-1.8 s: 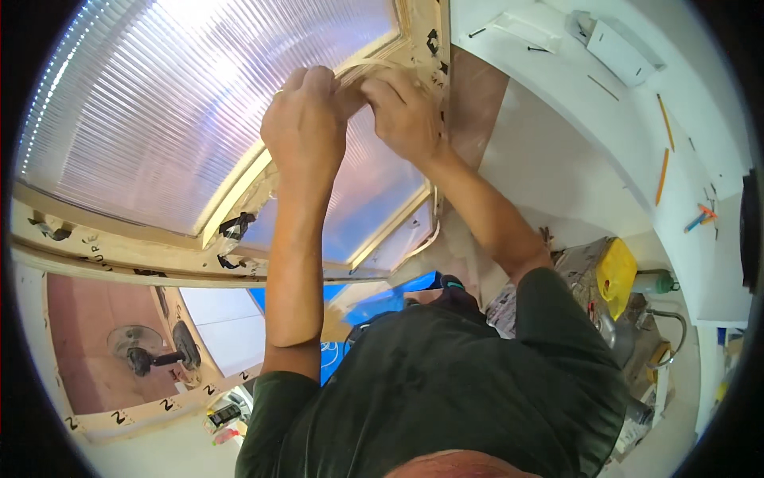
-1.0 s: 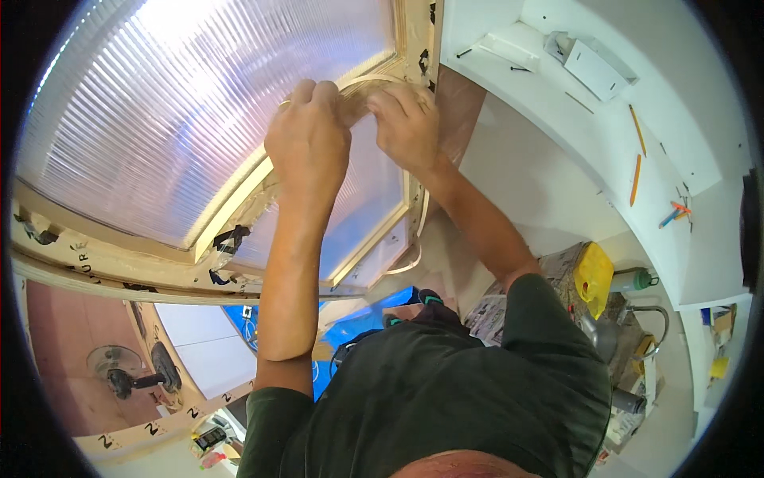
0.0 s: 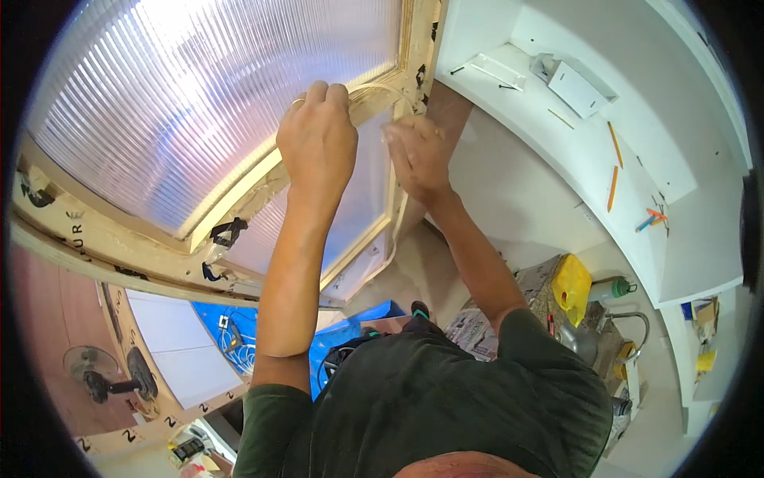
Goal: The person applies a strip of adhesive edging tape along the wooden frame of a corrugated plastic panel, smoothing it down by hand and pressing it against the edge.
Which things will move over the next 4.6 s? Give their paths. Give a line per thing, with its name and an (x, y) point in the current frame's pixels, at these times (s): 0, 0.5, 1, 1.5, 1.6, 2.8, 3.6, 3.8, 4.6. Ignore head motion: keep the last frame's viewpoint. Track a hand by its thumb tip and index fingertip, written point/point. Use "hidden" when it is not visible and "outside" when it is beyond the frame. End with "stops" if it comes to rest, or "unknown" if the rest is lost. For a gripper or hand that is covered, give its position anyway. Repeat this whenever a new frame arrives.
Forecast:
long beige edging tape strip: (384, 86) (367, 86) (382, 86) (377, 90) (368, 92) (394, 84) (398, 66) stops
left hand: (334, 111)/(337, 113) (332, 109)/(334, 112) (328, 112)/(331, 112) (326, 108)/(328, 110) (325, 110)/(324, 113) (328, 119)/(331, 118) (342, 122)/(342, 111) (352, 120)/(349, 108) (372, 107)/(369, 98)
right hand: (390, 140)/(387, 124) (378, 99)/(372, 97) (403, 189)/(397, 177) (437, 239)/(430, 238) (436, 244)/(430, 244) (428, 118)/(428, 113) (435, 40)/(433, 30) (433, 35)/(430, 27) (402, 43)/(399, 22)

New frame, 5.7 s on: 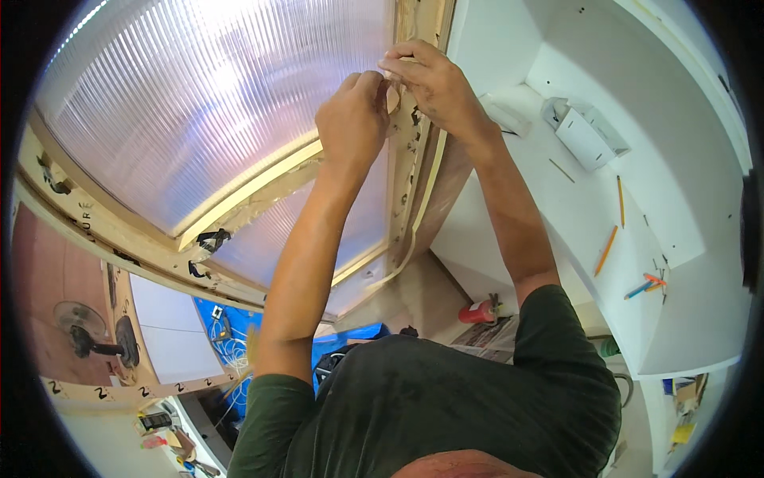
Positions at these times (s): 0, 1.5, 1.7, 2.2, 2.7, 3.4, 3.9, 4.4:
long beige edging tape strip: (393, 93) (430, 118) (400, 134) (333, 118) (332, 118) (323, 126) (342, 119) (358, 95)
left hand: (385, 84)/(375, 85) (384, 126)/(379, 103) (378, 129)/(373, 106) (388, 136)/(381, 112) (380, 136)/(372, 112) (379, 138)/(369, 115) (368, 152)/(360, 126) (336, 100)/(330, 94)
right hand: (408, 74)/(381, 64) (345, 98)/(348, 90) (321, 117)/(324, 101) (317, 140)/(347, 114) (324, 145)/(359, 102) (332, 160)/(362, 112) (343, 159)/(370, 112) (373, 164)/(395, 123)

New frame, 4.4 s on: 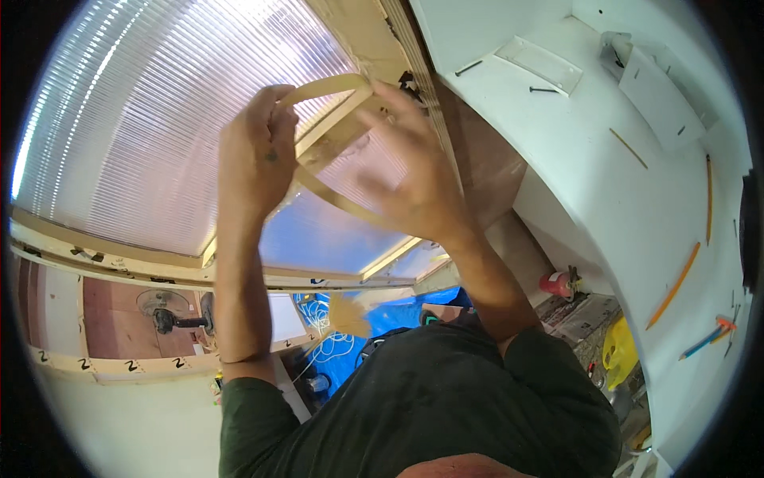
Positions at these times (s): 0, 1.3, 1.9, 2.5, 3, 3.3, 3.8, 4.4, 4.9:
long beige edging tape strip: (320, 87) (353, 88) (305, 164) (314, 155) (310, 148) (302, 111) (316, 89) (360, 73) (375, 31)
left hand: (289, 106)/(290, 96) (327, 105)/(336, 80) (310, 83)/(329, 77) (321, 85)/(338, 66) (296, 124)/(318, 105) (304, 88)/(311, 79) (318, 81)/(280, 38) (360, 119)/(367, 97) (374, 115)/(372, 102)
right hand: (354, 163)/(368, 109) (353, 99)/(372, 97) (362, 93)/(421, 63) (364, 89)/(409, 54) (364, 86)/(422, 52) (368, 90)/(427, 53) (361, 84)/(419, 47) (385, 93)/(390, 69) (350, 70)/(343, 54)

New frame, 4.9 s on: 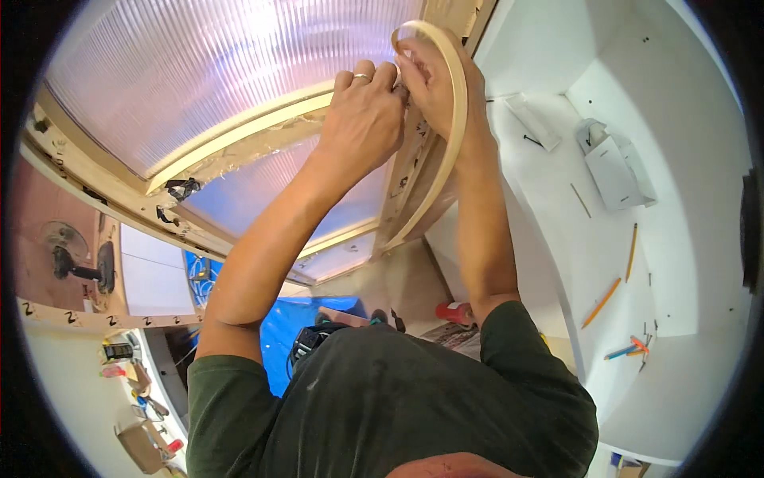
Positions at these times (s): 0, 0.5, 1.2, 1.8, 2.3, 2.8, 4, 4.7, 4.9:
long beige edging tape strip: (439, 39) (444, 55) (422, 78) (417, 98) (373, 107) (379, 101) (418, 60) (404, 68) (411, 60)
left hand: (395, 105)/(395, 92) (403, 115)/(404, 89) (384, 121)/(384, 88) (375, 86)/(382, 71) (349, 87)/(359, 69) (355, 88)/(365, 67) (404, 41)/(389, 34) (384, 50)/(371, 43) (388, 48)/(372, 40)
right hand: (401, 58)/(404, 42) (417, 71)/(419, 48) (423, 87)/(419, 70) (440, 88)/(432, 69) (388, 74)/(456, 64) (393, 77)/(457, 66) (393, 73)/(428, 80) (392, 82)/(400, 79) (401, 81)/(405, 79)

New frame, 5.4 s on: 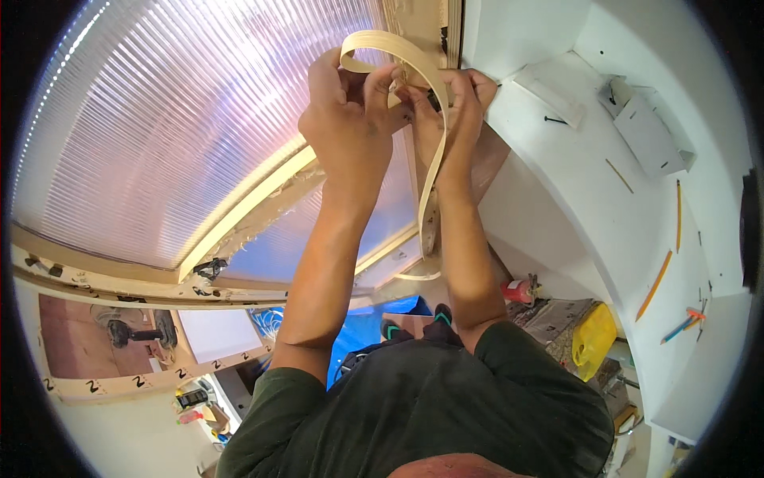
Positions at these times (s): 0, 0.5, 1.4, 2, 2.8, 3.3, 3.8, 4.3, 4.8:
long beige edging tape strip: (394, 44) (428, 24) (438, 31) (439, 32) outside (415, 31) (412, 27) (425, 69) (417, 63)
left hand: (387, 67)/(351, 48) (397, 127)/(394, 108) (420, 131)/(407, 100) (399, 122)/(403, 116) (412, 116)/(408, 112) (447, 127)/(411, 84) (457, 123)/(415, 86) (450, 127)/(417, 82) (439, 131)/(414, 84)
right hand: (413, 96)/(429, 78) (402, 87)/(459, 62) (425, 82)/(484, 48) (485, 45)/(453, 31) outside (404, 7)/outside (419, 5)/outside (438, 71)/(407, 68) (435, 51)/(414, 45)

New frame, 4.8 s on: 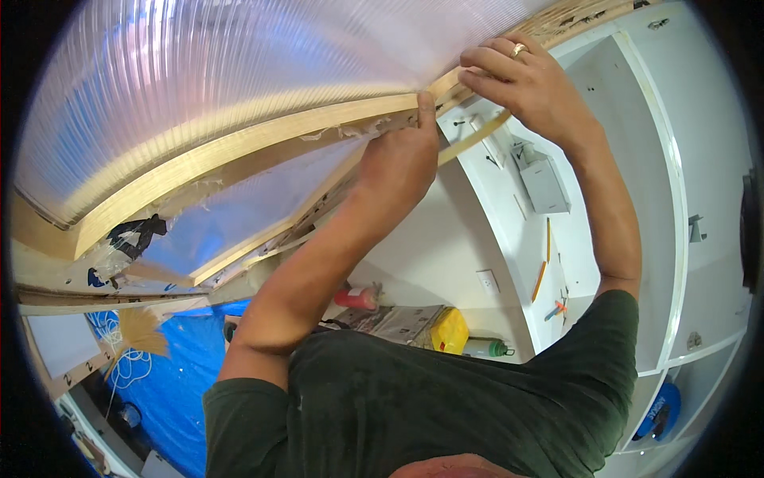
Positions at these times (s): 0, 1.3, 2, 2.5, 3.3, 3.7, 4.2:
long beige edging tape strip: (446, 84) (495, 60) (491, 57) (430, 93) (443, 125) (452, 71) (467, 46)
left hand: (416, 140)/(413, 93) (433, 151)/(420, 96) (416, 159)/(414, 99) (397, 110)/(409, 95) (384, 115)/(404, 95) (391, 113)/(406, 89) (423, 96)/(406, 88)
right hand: (484, 91)/(474, 78) (459, 97)/(449, 93) (452, 104)/(450, 94) (444, 85)/(442, 83) (433, 47)/(429, 43) (494, 65)/(491, 55) (500, 55)/(490, 53)

